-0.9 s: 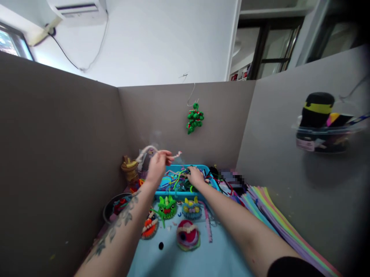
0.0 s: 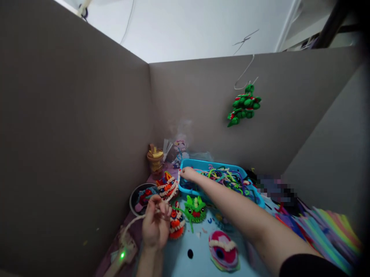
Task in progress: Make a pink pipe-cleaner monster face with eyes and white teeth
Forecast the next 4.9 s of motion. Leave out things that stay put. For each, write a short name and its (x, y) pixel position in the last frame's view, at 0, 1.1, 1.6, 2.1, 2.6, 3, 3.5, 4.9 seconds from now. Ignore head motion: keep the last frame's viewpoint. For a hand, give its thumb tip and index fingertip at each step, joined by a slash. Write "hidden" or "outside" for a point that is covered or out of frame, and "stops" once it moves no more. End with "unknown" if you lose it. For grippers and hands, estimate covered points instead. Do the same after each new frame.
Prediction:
long cream pipe cleaner: (155, 209) (182, 228) (181, 217) (199, 203) (189, 206) (190, 209) (197, 205) (194, 219)
left hand: (153, 201)/(159, 199) (217, 234)/(216, 240) (201, 218)/(205, 219) (235, 247)/(229, 237) (228, 236)/(224, 236) (225, 233)/(222, 234) (233, 242)/(230, 243) (225, 237)/(224, 242)
right hand: (179, 170)/(180, 168) (237, 241)/(229, 235) (248, 249)/(240, 245) (253, 256)/(247, 252) (254, 252)/(248, 246) (250, 250)/(251, 243) (252, 247)/(247, 241) (254, 268)/outside

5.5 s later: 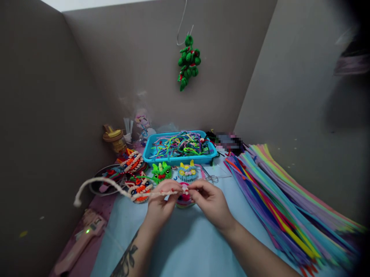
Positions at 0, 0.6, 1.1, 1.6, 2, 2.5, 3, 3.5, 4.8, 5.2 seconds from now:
long cream pipe cleaner: (129, 195) (132, 186) (143, 174) (142, 172) (127, 183) (131, 190) (132, 190) (122, 192) (103, 210) (107, 204)
short pink pipe cleaner: (203, 173) (203, 173) (203, 173) (203, 173) (203, 173) (203, 173) (203, 173) (203, 173) (203, 173) (205, 142)
short pale lilac pipe cleaner: (224, 176) (224, 176) (224, 176) (224, 176) (224, 176) (224, 176) (224, 176) hidden (206, 172) (231, 138)
left hand: (180, 190)/(183, 195) (182, 193)/(186, 197) (183, 193)/(184, 199) (172, 184)/(171, 188) (168, 181)/(168, 184) (176, 187)/(179, 193) (176, 189)/(180, 195) (170, 184)/(174, 185) (155, 178)/(158, 175) (159, 179)/(161, 176)
right hand: (190, 190)/(188, 191) (186, 193)/(189, 196) (188, 194)/(190, 199) (186, 201)/(188, 208) (201, 159)/(202, 159) (204, 141)/(202, 138) (203, 111)/(202, 115) (200, 141)/(197, 136) (207, 169)/(206, 171) (222, 143)/(221, 147)

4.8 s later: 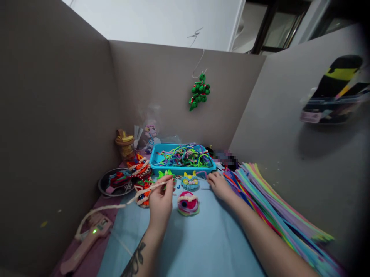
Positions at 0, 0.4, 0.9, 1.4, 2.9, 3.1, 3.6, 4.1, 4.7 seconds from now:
long cream pipe cleaner: (125, 205) (129, 200) (130, 203) (134, 202) (164, 192) (164, 192) (162, 213) (162, 180) (166, 183)
short pink pipe cleaner: (203, 175) (222, 154) (213, 183) stops
short pale lilac pipe cleaner: (207, 183) (231, 154) (237, 162) (207, 207) (205, 185) (206, 187) (209, 192) (209, 198) (207, 203)
left hand: (172, 181)/(172, 178) (175, 182)/(175, 181) (174, 182)/(175, 180) (176, 182)/(175, 181) (194, 190)/(189, 188) (190, 188)/(188, 189) (200, 201)/(203, 202) (194, 195)/(196, 196) (196, 198)/(201, 201)
right hand: (209, 180)/(207, 182) (225, 157)/(223, 161) (228, 157)/(229, 158) (210, 205)/(211, 202) (207, 189)/(207, 189) (205, 192)/(205, 187) (204, 193)/(202, 199) (204, 196)/(201, 196) (202, 199)/(197, 200)

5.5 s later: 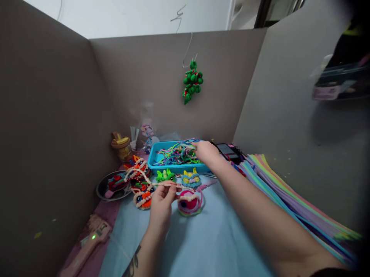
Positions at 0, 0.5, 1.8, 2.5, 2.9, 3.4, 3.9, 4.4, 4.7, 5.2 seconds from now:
long cream pipe cleaner: (147, 179) (143, 180) (151, 197) (139, 211) (146, 197) (152, 202) (139, 228) (136, 231) (137, 230) (137, 227)
short pale lilac pipe cleaner: (194, 144) (193, 185) (214, 196) (209, 199) (214, 201) (222, 196) (223, 183) (212, 191) stops
left hand: (175, 185)/(174, 186) (179, 188)/(177, 188) (188, 195)/(189, 200) (188, 198)/(193, 202) (188, 195)/(190, 197) (188, 198)/(194, 192) (177, 194)/(178, 197) (182, 198)/(185, 202) (183, 196)/(185, 200) (178, 191)/(180, 192)
right hand: (197, 150)/(194, 150) (192, 190)/(191, 189) (199, 200)/(195, 195) (196, 202)/(193, 200) (198, 199)/(194, 200) (201, 194)/(196, 191) (219, 184)/(215, 179) (218, 184)/(221, 183) (218, 186)/(221, 187) (215, 181)/(219, 185)

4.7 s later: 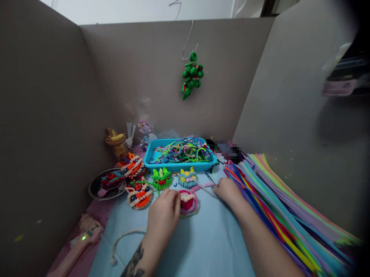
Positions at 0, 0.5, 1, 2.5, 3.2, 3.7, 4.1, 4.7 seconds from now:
long cream pipe cleaner: (128, 232) (127, 230) (122, 229) (123, 213) (119, 215) (118, 217) (124, 217) (123, 214)
small metal scissors: (212, 181) (210, 178) (208, 175) (187, 213) (185, 212) (183, 212) (188, 215) (187, 218)
left hand: (178, 196)/(180, 200) (173, 191)/(175, 192) (169, 190)/(171, 191) (171, 193)/(173, 194) (167, 192)/(169, 196) (169, 191)/(171, 194) (174, 195)/(177, 199) (174, 197)/(177, 201)
right hand: (216, 186)/(219, 187) (213, 180)/(216, 185) (207, 184)/(205, 187) (190, 225)/(190, 226) (187, 226)/(186, 227) (185, 228)/(185, 229) (190, 244)/(180, 225) (192, 238)/(184, 230)

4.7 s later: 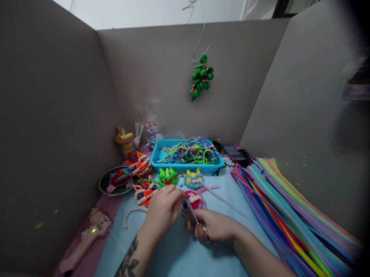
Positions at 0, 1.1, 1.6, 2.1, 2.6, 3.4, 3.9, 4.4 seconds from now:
long cream pipe cleaner: (136, 209) (129, 209) (128, 209) (146, 216) stops
small metal scissors: (195, 218) (204, 201) (226, 188) (229, 185) stops
short pale lilac pipe cleaner: (223, 201) (223, 201) (223, 201) (210, 193) (190, 196) (186, 190) (189, 189) (193, 181)
left hand: (182, 196)/(185, 201) (168, 187)/(168, 191) (167, 193)/(169, 196) (172, 190)/(175, 192) (189, 199)/(190, 198) (192, 204)/(194, 202) (199, 204)/(198, 203) (192, 195)/(188, 202)
right hand: (199, 239)/(191, 230) (197, 214)/(198, 214) (232, 194)/(232, 199) (213, 195)/(211, 190) (196, 202)/(193, 202) (198, 203)/(194, 201) (201, 201)/(194, 198) (199, 205)/(187, 198)

